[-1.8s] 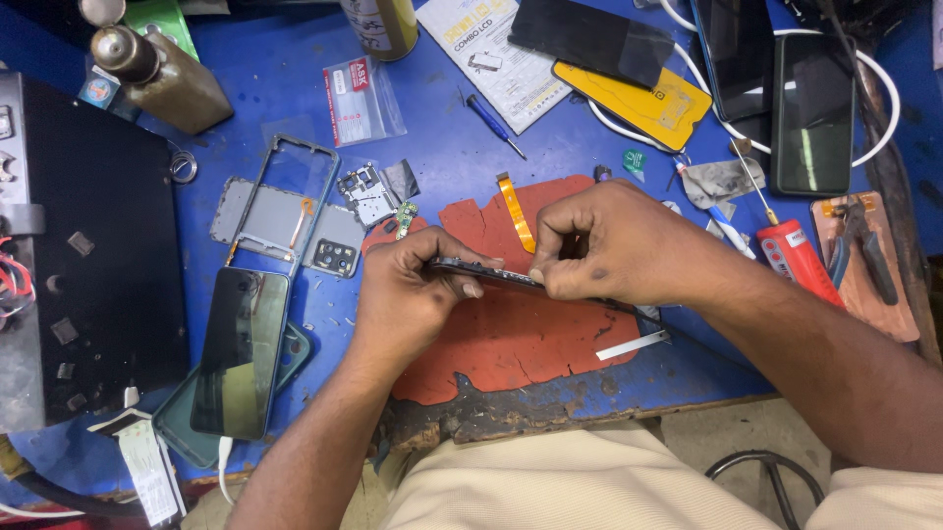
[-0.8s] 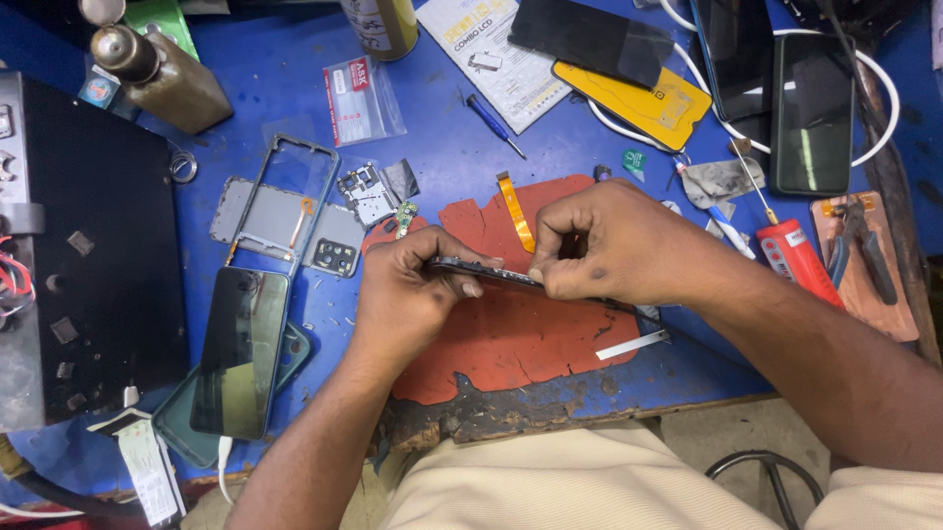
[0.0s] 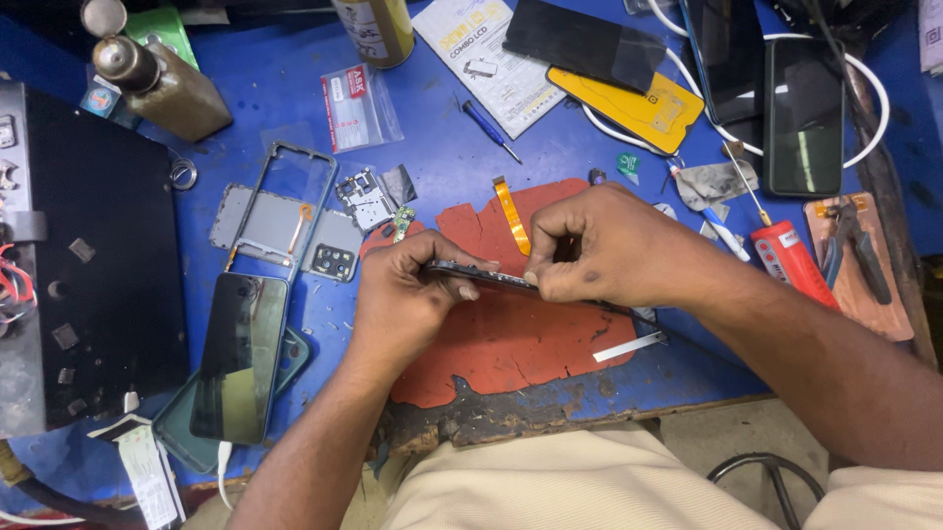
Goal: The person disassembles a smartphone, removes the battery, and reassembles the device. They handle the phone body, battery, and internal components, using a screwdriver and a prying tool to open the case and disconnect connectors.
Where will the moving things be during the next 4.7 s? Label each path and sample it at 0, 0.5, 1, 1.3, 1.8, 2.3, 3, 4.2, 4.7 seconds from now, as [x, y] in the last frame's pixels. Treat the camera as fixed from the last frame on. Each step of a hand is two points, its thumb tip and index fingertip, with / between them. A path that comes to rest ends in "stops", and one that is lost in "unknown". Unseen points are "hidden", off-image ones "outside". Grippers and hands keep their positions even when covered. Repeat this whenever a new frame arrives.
opened smartphone with exposed battery: [519, 284] [525, 283] [524, 272] [526, 280] [515, 296] [497, 343] [498, 344] [484, 349] [485, 347]
left hand: [465, 286]/[477, 271] [471, 284]/[481, 271] [480, 276]/[474, 260] [475, 272]/[472, 260] [458, 310]/[443, 289] [440, 386]/[435, 343] [440, 396]/[435, 347] [443, 396]/[431, 365] [478, 392]/[440, 340]
right hand: [545, 287]/[545, 280] [564, 270]/[549, 267] [568, 303]/[562, 277] [575, 305]/[565, 281] [576, 315]/[568, 283] [555, 360]/[545, 339] [559, 371]/[541, 343] [544, 377]/[534, 361] [547, 371]/[535, 356]

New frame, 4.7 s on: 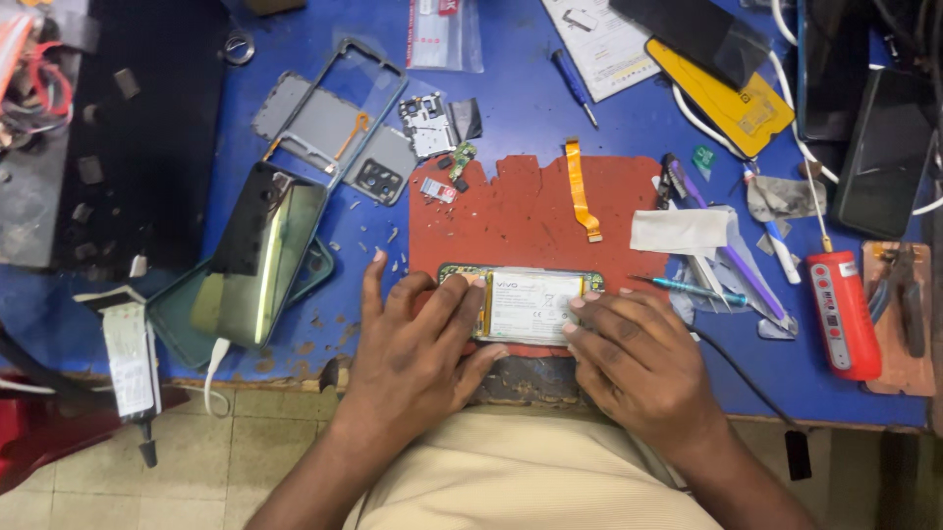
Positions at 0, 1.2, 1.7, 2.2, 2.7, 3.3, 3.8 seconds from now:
white cloth strip: [679, 231] [679, 231] [679, 231] [721, 216] [817, 214] stops
metal tweezers: [706, 274] [706, 274] [739, 269] [774, 264] [892, 302] [791, 335] [772, 304]
teal precision screwdriver: [693, 290] [693, 290] [693, 290] [693, 290] [693, 290] [716, 308] [728, 279]
left hand: [499, 353]/[475, 288] [469, 340]/[468, 304] [454, 339]/[467, 319] [464, 332]/[478, 312] [486, 333]/[506, 306] stops
right hand: [579, 345]/[574, 324] [809, 302]/[812, 289] [712, 273]/[727, 247] [815, 280]/[790, 240] outside/[939, 309] [753, 334]/[787, 320] [719, 311]/[756, 291]

